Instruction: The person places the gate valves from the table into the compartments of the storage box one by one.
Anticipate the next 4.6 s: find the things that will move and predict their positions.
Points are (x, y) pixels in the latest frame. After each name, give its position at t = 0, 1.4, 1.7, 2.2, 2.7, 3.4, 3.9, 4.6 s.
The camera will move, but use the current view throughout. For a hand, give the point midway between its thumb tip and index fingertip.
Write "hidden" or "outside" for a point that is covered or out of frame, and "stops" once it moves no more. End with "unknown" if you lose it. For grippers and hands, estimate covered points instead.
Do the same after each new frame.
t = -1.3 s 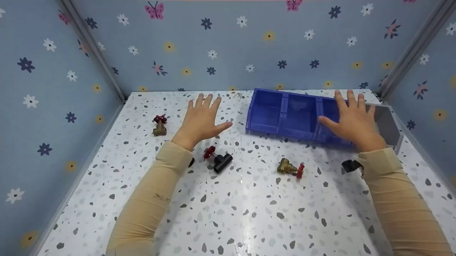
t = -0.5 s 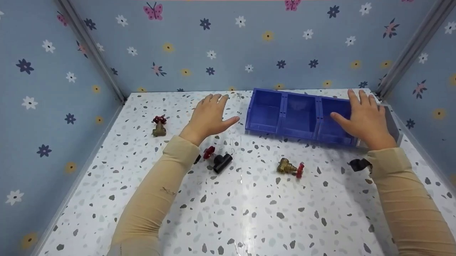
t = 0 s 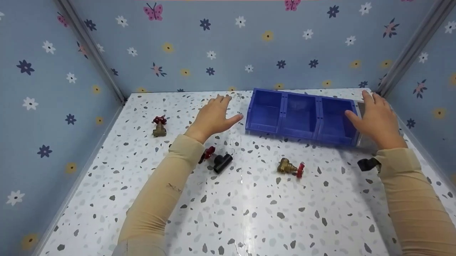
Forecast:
blue and gray four-compartment storage box: (318, 119) (318, 119) (318, 119) (318, 119) (319, 119) (316, 120) (310, 120) (296, 118)
left hand: (231, 103) (241, 105) (241, 106) (242, 109) (244, 111) (242, 112) (237, 112) (223, 112)
right hand: (349, 96) (377, 104) (385, 107) (390, 114) (392, 120) unknown

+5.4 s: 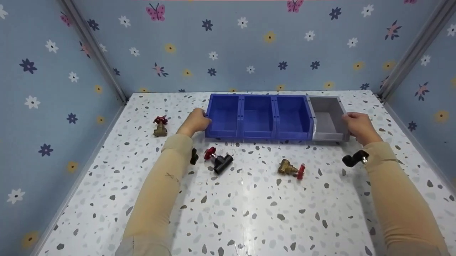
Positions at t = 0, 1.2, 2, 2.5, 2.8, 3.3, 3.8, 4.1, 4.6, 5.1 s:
blue and gray four-compartment storage box: (276, 118) (260, 118) (259, 118) (255, 119) stops
left hand: (203, 118) (187, 121) (185, 120) (181, 121) (181, 116) stops
right hand: (339, 111) (321, 108) (320, 109) (316, 110) (316, 111) (321, 104) (305, 112) (293, 130) (283, 146) (280, 157)

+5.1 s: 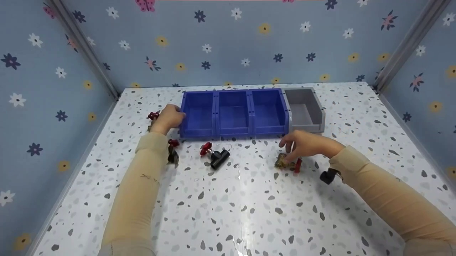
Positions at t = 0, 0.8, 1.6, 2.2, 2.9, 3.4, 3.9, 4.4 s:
brass gate valve with red handwheel: (288, 164) (288, 164) (294, 162) (300, 162) (300, 161) (297, 160) stops
right hand: (277, 151) (274, 161) (283, 157) (296, 152) (298, 156) (297, 159) stops

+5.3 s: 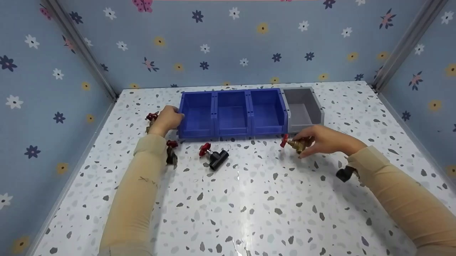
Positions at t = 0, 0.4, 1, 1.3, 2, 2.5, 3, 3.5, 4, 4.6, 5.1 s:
brass gate valve with red handwheel: (294, 144) (296, 134) (298, 123) (302, 117) (305, 104) (306, 98) (307, 94) (306, 92) (304, 93) (302, 97) (298, 102)
right hand: (291, 147) (290, 136) (294, 125) (297, 120) (299, 107) (299, 101) (299, 96) (297, 94) (295, 94) (293, 97) (290, 102)

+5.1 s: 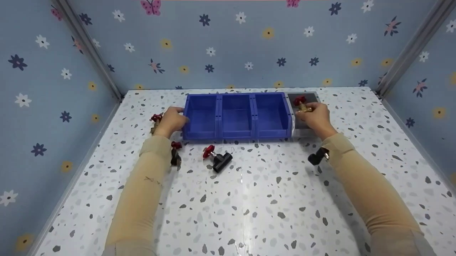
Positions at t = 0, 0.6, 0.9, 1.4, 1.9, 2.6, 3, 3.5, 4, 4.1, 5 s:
brass gate valve with red handwheel: (302, 107) (299, 110) (299, 111) (299, 113) (297, 114) (299, 117) stops
right hand: (294, 106) (294, 109) (293, 110) (293, 112) (296, 117) (295, 119) (297, 115) (298, 110) (298, 102) (298, 100) (286, 96)

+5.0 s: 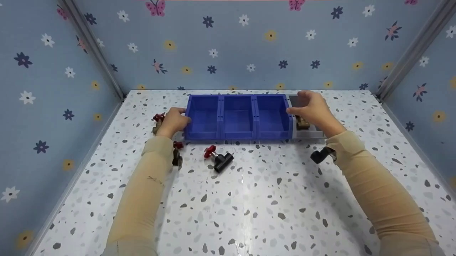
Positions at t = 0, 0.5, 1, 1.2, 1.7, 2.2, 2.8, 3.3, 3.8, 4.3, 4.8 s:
right hand: (287, 98) (281, 101) (273, 103) (271, 104) (260, 106) (250, 111) (241, 120) (232, 128) (226, 135) (221, 142) (216, 148)

